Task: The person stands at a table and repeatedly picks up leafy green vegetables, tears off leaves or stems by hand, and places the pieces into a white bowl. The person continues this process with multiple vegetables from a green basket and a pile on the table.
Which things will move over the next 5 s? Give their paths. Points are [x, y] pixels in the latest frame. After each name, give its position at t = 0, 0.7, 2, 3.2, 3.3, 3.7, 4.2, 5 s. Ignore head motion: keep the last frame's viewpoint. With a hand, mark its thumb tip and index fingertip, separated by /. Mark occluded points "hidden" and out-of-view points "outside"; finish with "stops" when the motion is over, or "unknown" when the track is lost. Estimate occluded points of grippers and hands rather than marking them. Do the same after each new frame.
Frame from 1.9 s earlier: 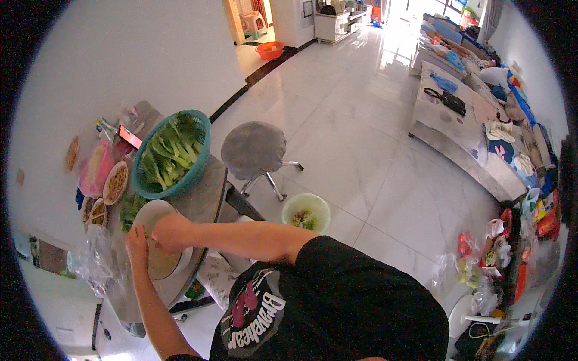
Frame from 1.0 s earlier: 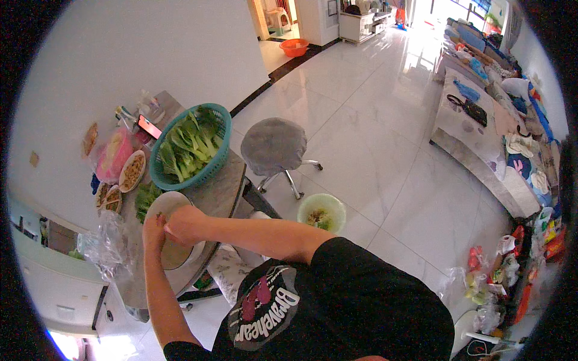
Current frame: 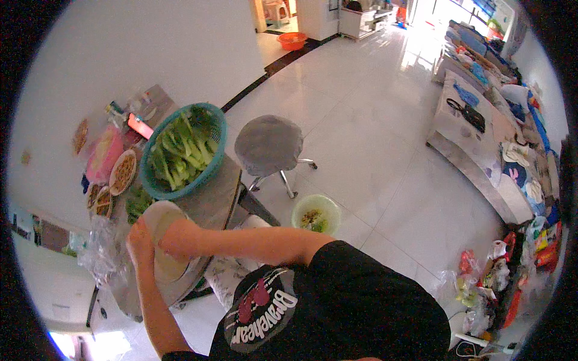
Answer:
slender bok choy leaf: hidden hidden hidden hidden hidden [136, 209] [125, 207] [175, 239]
left hand: [137, 217]/[140, 227] [142, 227]/[146, 238] [150, 170]/[150, 161] [154, 210]/[151, 219] [155, 211]/[152, 217] [135, 208]/[135, 208] [132, 214]/[133, 215] [156, 237]/[149, 228]
right hand: [176, 252]/[177, 247] [182, 261]/[188, 254] [185, 262]/[190, 254] [184, 254]/[190, 245] [183, 254]/[190, 244] [183, 253]/[190, 243] [173, 234]/[175, 227] [190, 228]/[191, 226]

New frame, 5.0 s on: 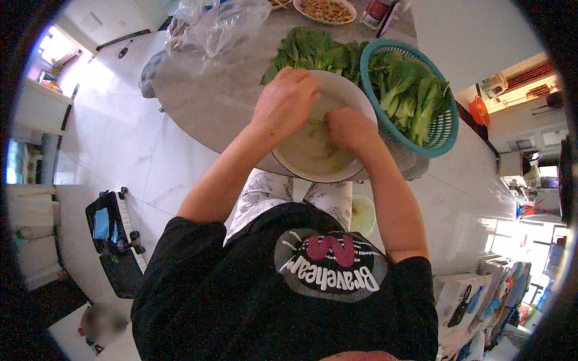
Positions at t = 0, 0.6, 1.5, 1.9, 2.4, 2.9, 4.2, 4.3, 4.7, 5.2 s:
slender bok choy leaf: [314, 120] [320, 110] [312, 101] [317, 105] [322, 108] [323, 114] [319, 114] [318, 116] [320, 111] [335, 97]
left hand: [310, 98]/[316, 84] [301, 115]/[299, 113] [297, 107]/[298, 97] [304, 109]/[304, 102] [294, 117]/[299, 107] [297, 124]/[300, 113] [299, 118]/[301, 108] [300, 118]/[300, 110] [306, 113]/[311, 97] [299, 112]/[302, 95]
right hand: [332, 129]/[332, 127] [333, 118]/[334, 114] [346, 90]/[343, 92] [352, 102]/[349, 100] [357, 115]/[351, 108] [357, 118]/[348, 110] [343, 124]/[338, 113] [341, 128]/[335, 117] [341, 120]/[346, 114] [374, 114]/[378, 108]

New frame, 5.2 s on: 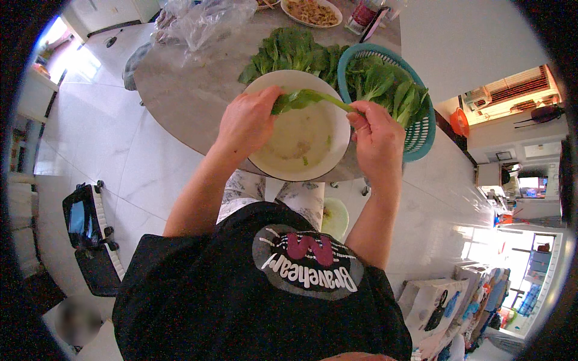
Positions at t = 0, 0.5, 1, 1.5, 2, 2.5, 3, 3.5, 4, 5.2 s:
slender bok choy leaf: [310, 97] [327, 82] [380, 82] [377, 74] [377, 74] [377, 74] [377, 74] [377, 74] [377, 74] hidden
broad bok choy leaf: hidden hidden hidden hidden hidden hidden hidden hidden [276, 37] [301, 68]
left hand: [273, 110]/[278, 93] [278, 105]/[272, 80] [275, 104]/[268, 79] [269, 92]/[271, 76] [288, 77]/[288, 69] [275, 70]/[283, 63] [269, 54]/[274, 50] [281, 77]/[278, 67] [267, 38]/[265, 36] [285, 116]/[287, 107]
right hand: [348, 114]/[352, 109] [363, 113]/[364, 114] [382, 98]/[385, 108] [329, 114]/[335, 112] [313, 126]/[317, 125] [313, 125]/[319, 125] [317, 122]/[322, 123] [316, 123]/[321, 123] [316, 120]/[321, 120] [293, 114]/[297, 116]

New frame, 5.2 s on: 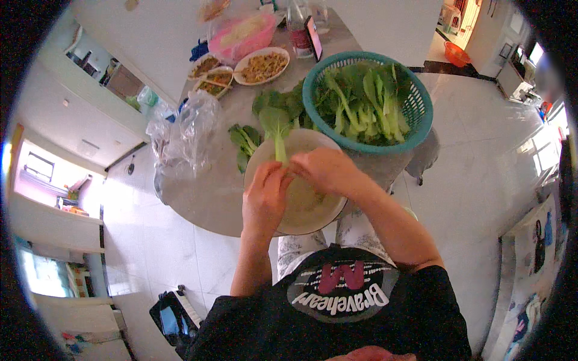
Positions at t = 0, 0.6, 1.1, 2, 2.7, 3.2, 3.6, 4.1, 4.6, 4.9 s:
broad bok choy leaf: [276, 131] [263, 151] [250, 150] [249, 141] [254, 159] [299, 164] [298, 162] [288, 169] [293, 176] [285, 174]
left hand: [287, 179]/[284, 171] [287, 193]/[288, 187] [275, 175]/[269, 175] [274, 152]/[280, 152] [283, 181]/[284, 176] [291, 170]/[288, 166] [292, 172]/[287, 164] [279, 176]/[275, 175] [278, 178]/[276, 164] [276, 182]/[268, 166]
right hand: [296, 170]/[303, 168] [301, 177]/[302, 176] [296, 167]/[292, 157] [290, 163]/[299, 163] [315, 172]/[315, 172] [308, 154]/[309, 152] [314, 148]/[308, 148] [318, 149]/[305, 144] [317, 168]/[312, 164] [310, 155]/[304, 152]

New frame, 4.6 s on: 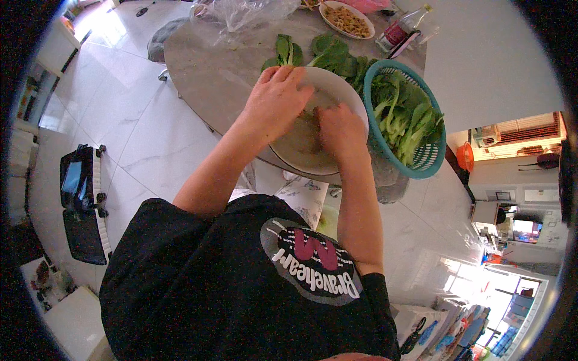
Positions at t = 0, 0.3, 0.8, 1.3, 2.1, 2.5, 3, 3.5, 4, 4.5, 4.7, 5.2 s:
broad bok choy leaf: [307, 114] [306, 107] [314, 114] [321, 112] [315, 113] [308, 123] [325, 107] [323, 102] [326, 98] [327, 93] [379, 73] [418, 124]
left hand: [297, 104]/[306, 92] [293, 106]/[299, 88] [294, 105]/[301, 86] [303, 107]/[315, 85] [296, 108]/[304, 85] [304, 113]/[313, 92] [313, 106]/[315, 99] [311, 102]/[313, 92] [307, 95]/[311, 74] [296, 87]/[296, 67] [303, 91]/[304, 68] [271, 62]/[273, 54]
right hand: [327, 125]/[325, 119] [340, 111]/[336, 105] [350, 118]/[350, 112] [359, 117]/[354, 108] [355, 121]/[355, 116] [346, 126]/[343, 121] [369, 131]/[368, 114] [370, 132]/[374, 116] [384, 137]/[389, 122] [388, 137]/[389, 129] [405, 138]/[408, 135] [418, 146]/[417, 148]

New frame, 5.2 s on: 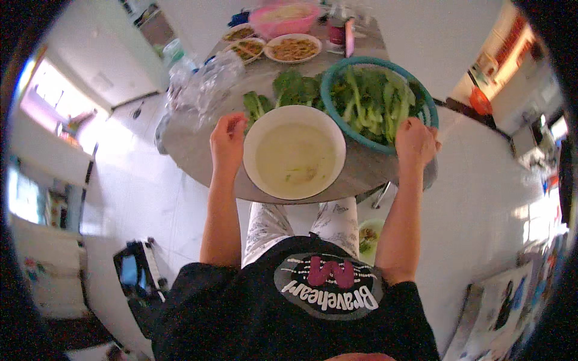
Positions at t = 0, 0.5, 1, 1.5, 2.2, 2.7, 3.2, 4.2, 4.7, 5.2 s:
small bok choy leaf: [254, 104] [254, 104] [259, 98] [226, 65] [291, 106] [290, 103] [316, 102] [290, 159] [286, 140] [279, 141]
left hand: [243, 123]/[241, 115] [268, 123]/[262, 117] [284, 115]/[278, 114] [251, 86]/[257, 92] [290, 156]/[281, 148] [288, 145]/[285, 142] [287, 135]/[289, 136] [271, 161]/[272, 159] [272, 149]/[273, 144] [265, 131]/[261, 124]
right hand: [408, 121]/[410, 124] [349, 126]/[349, 116] [312, 150]/[310, 143] [310, 142]/[310, 135] [294, 134]/[299, 129] [291, 134]/[292, 123] [296, 116]/[300, 128] [310, 156]/[307, 156] [302, 140]/[300, 135] [297, 147]/[298, 132]

